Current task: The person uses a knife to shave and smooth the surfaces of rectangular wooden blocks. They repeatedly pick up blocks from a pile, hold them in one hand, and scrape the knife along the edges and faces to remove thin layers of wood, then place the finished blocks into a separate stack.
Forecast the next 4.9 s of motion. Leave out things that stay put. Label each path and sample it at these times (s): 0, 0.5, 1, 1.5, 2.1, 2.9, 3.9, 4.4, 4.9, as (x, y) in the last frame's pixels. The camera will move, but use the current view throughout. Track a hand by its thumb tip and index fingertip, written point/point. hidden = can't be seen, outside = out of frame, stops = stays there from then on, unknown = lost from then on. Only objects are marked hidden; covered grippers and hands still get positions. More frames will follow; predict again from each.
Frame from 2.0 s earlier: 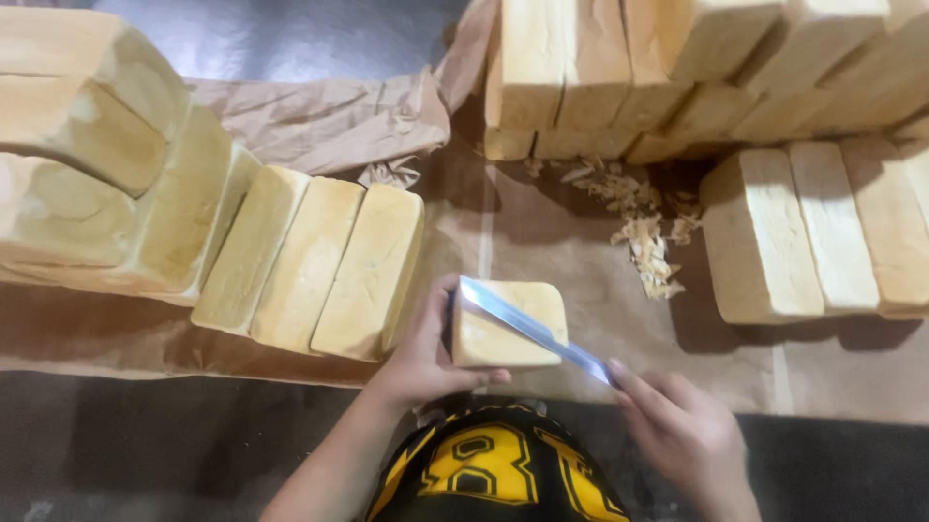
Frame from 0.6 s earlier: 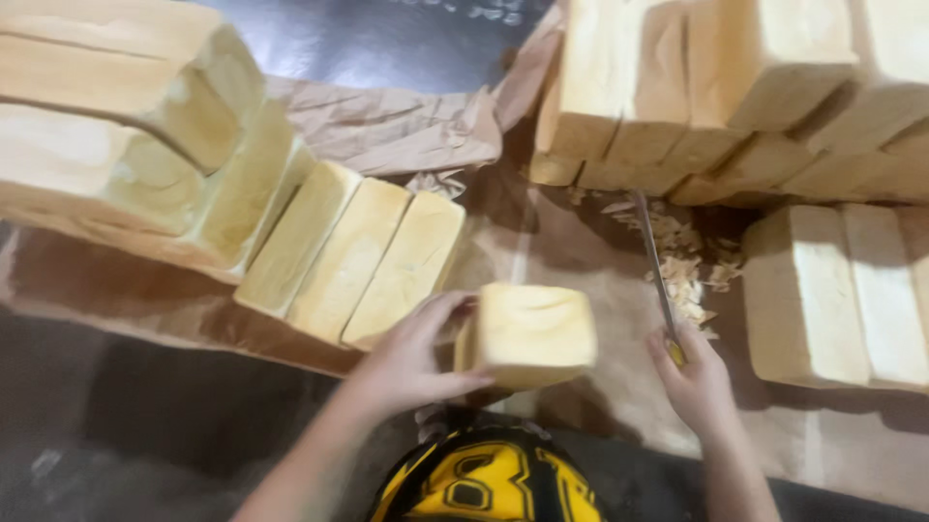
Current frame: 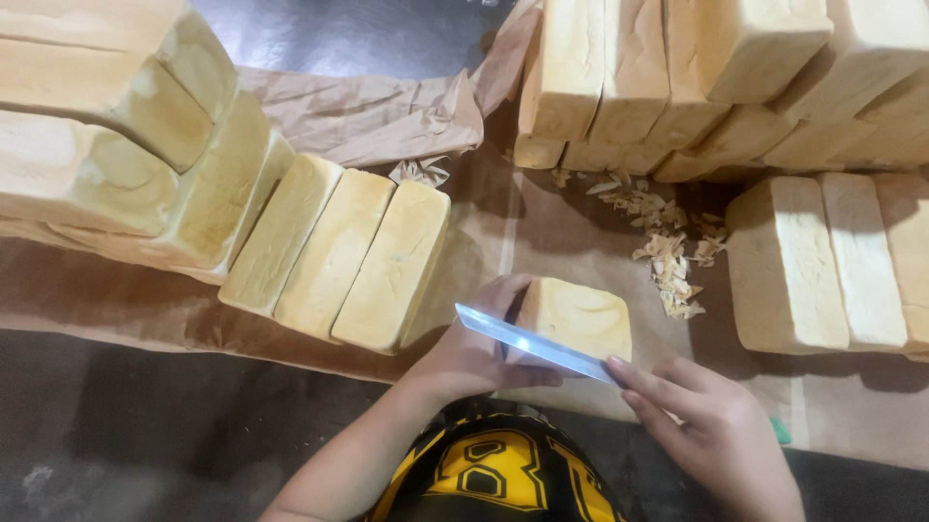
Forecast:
knife with yellow and green handle: (598, 370) (683, 362) (666, 391) (698, 345) (629, 321) (590, 374) (586, 379) (619, 310) (633, 287)
pale yellow rectangular block: (570, 328) (565, 331) (575, 335) (571, 320) (516, 316) (508, 313) (509, 315) (512, 317) (519, 312)
left hand: (556, 389)/(538, 280) (545, 392)/(527, 286) (543, 390)/(529, 287) (540, 379)/(515, 272) (520, 379)/(519, 297) (509, 363)/(489, 299) (514, 355)/(497, 301) (472, 408)/(453, 328) (464, 332)/(441, 308)
right hand: (645, 409)/(631, 365) (684, 397)/(683, 358) (687, 409)/(691, 377) (625, 360)/(628, 355) (604, 352)/(606, 337) (614, 404)/(611, 368) (609, 412)/(603, 375) (595, 349)/(611, 321) (614, 304)/(612, 291)

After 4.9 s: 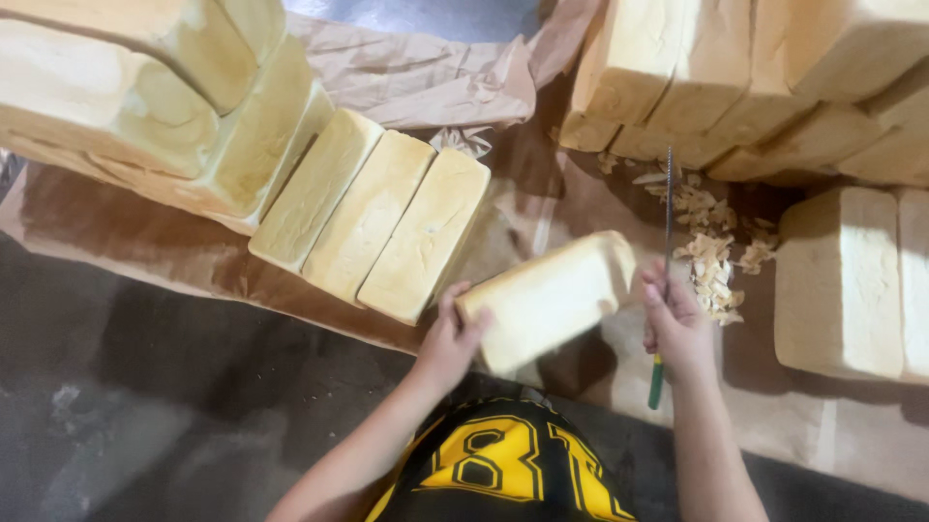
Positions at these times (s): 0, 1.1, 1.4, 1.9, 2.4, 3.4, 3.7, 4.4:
knife with yellow and green handle: (666, 278) (561, 378) (636, 299) (632, 306) (632, 306) (723, 334) (604, 375) (653, 398)
pale yellow rectangular block: (549, 302) (535, 250) (331, 144) (306, 169) (292, 181) stops
cream rectangular block: (838, 283) (838, 283) (838, 283) (816, 284) (712, 307) (597, 334) (608, 337) (586, 336)
left hand: (486, 315)/(463, 288) (543, 262)/(533, 175) (326, 202)/(272, 101) (318, 191)/(281, 119) (601, 381)/(633, 272) (559, 390)/(546, 282) (563, 390)/(557, 285) (562, 381)/(540, 280)
right hand: (645, 296)/(644, 281) (589, 402)/(581, 387) (624, 286)/(631, 298) (795, 325)/(815, 336) (647, 395)/(653, 385) (729, 317)/(704, 305) (650, 424)/(636, 378) (670, 429)/(665, 392)

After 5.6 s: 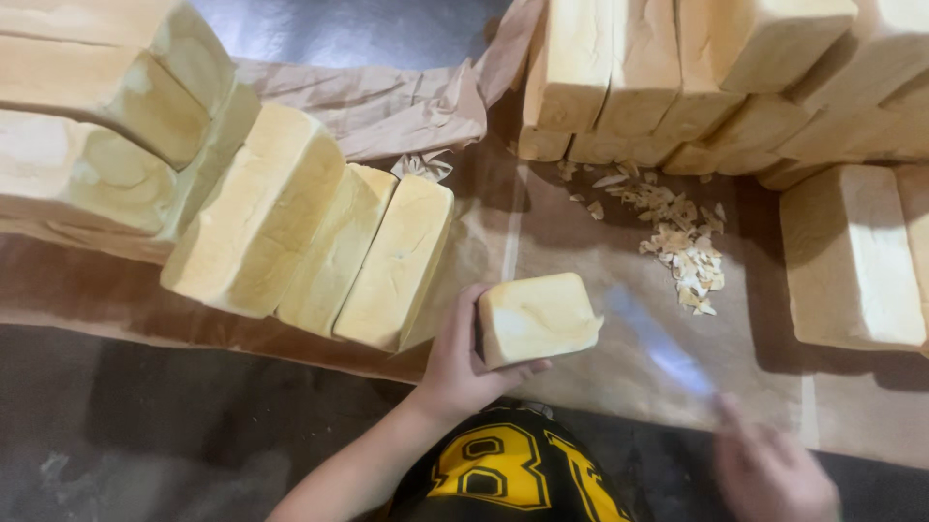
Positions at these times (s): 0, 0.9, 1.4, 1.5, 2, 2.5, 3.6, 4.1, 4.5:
knife with yellow and green handle: (701, 386) (638, 314) (633, 270) (630, 285) (611, 385) (641, 387) (626, 377) (564, 350) (557, 350)
cream rectangular block: (539, 320) (535, 362) (498, 345) (520, 339) (558, 339) (551, 335) (488, 310) (505, 309) (507, 309)
left hand: (545, 372)/(500, 294) (482, 411)/(456, 315) (503, 407)/(480, 283) (516, 396)/(494, 288) (546, 399)/(526, 298) (551, 397)/(526, 308) (532, 412)/(549, 366) (499, 370)/(463, 285) (500, 372)/(463, 288)
right hand: (726, 428)/(726, 392) (619, 345)/(611, 318) (621, 302)/(626, 281) (649, 349)/(644, 306) (650, 426)/(619, 387) (679, 427)/(667, 389) (636, 410)/(634, 377) (592, 385)/(582, 356) (585, 385)/(576, 357)

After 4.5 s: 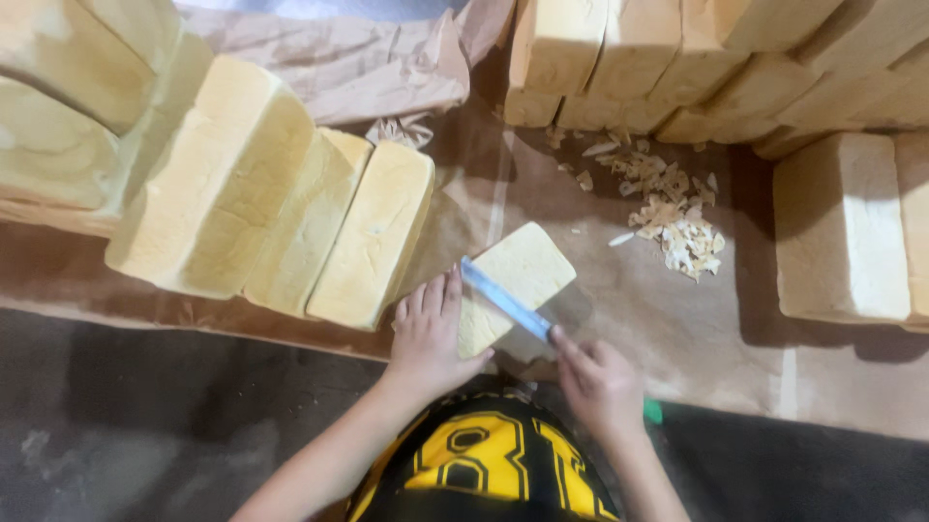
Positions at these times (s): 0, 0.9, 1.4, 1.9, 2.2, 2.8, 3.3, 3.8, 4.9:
knife with yellow and green handle: (547, 332) (589, 347) (585, 334) (706, 349) (599, 301) (612, 278) (572, 301) (684, 315) (635, 353)
left hand: (487, 356)/(451, 268) (491, 360)/(452, 272) (488, 360)/(449, 274) (483, 366)/(439, 278) (465, 380)/(420, 295) (447, 369)/(422, 283) (459, 364)/(431, 276) (462, 365)/(422, 277) (459, 365)/(419, 280)
right hand: (575, 370)/(567, 342) (599, 375)/(595, 345) (601, 361)/(594, 334) (680, 373)/(691, 339) (589, 323)/(615, 282) (596, 293)/(593, 270) (572, 316)/(563, 289) (678, 342)/(679, 312) (643, 366)/(639, 334)

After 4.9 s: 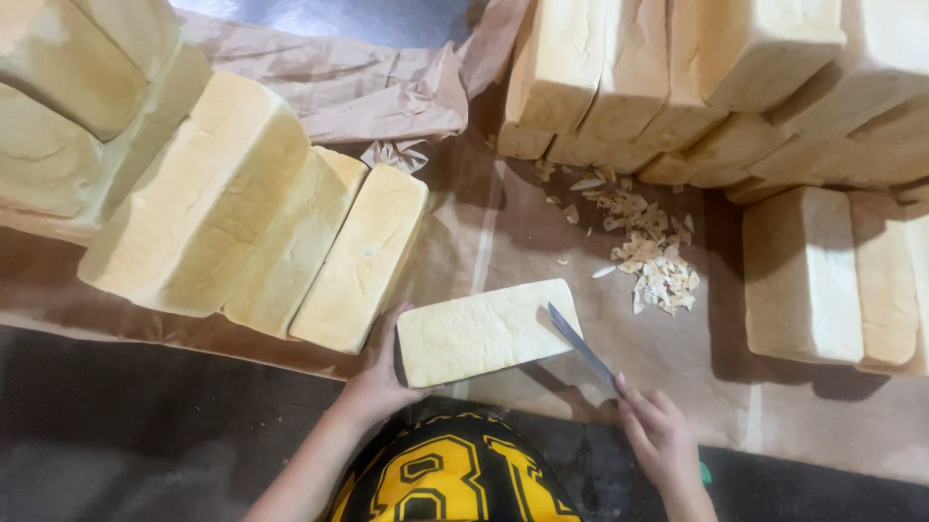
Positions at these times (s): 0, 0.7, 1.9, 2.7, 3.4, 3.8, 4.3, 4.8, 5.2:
knife with yellow and green handle: (613, 381) (592, 339) (634, 304) (609, 349) (588, 398) (579, 389) (547, 329) (586, 307) (557, 260)
cream rectangular block: (488, 332) (487, 334) (514, 349) (493, 346) (470, 350) (482, 353) (487, 369) (447, 379) (475, 341)
left hand: (441, 390)/(404, 301) (439, 389)/(403, 302) (440, 332)/(435, 328) (455, 401)/(428, 295) (507, 393)/(464, 273) (525, 394)/(433, 265) (517, 410)/(429, 279) (426, 446)/(370, 341) (448, 441)/(387, 344)
right hand: (620, 395)/(617, 364) (601, 363)/(598, 332) (608, 330)/(605, 308) (618, 375)/(617, 349) (603, 425)/(606, 389) (598, 416)/(596, 382) (579, 370)/(575, 339) (577, 330)/(572, 310) (551, 276)/(534, 265)

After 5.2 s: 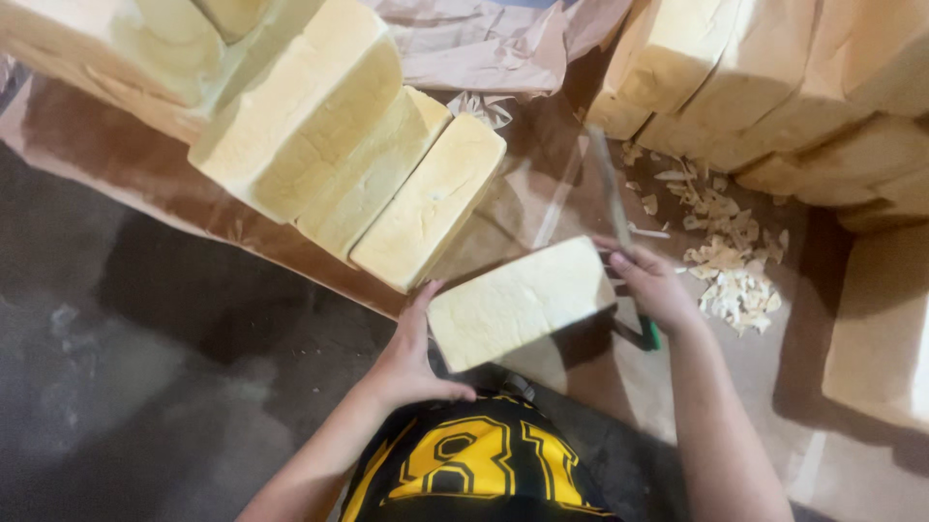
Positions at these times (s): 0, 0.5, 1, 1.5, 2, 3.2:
knife with yellow and green handle: (624, 244) (626, 236) (645, 274) (678, 333) hidden hidden
cream rectangular block: (520, 304) (514, 299) (513, 290) (490, 267) (306, 145) (342, 160)
whitish rectangular block: (885, 326) (885, 326) hidden hidden hidden (840, 369)
left hand: (468, 397)/(431, 289) (458, 330)/(428, 314) (478, 370)/(431, 291) (439, 335)/(408, 273) (317, 255)/(246, 214) (513, 273)/(502, 205)
right hand: (611, 263)/(595, 248) (614, 246)/(593, 233) (645, 293)/(644, 267) (562, 228)/(581, 185) (391, 86)/(406, 64) (846, 383)/(889, 362)

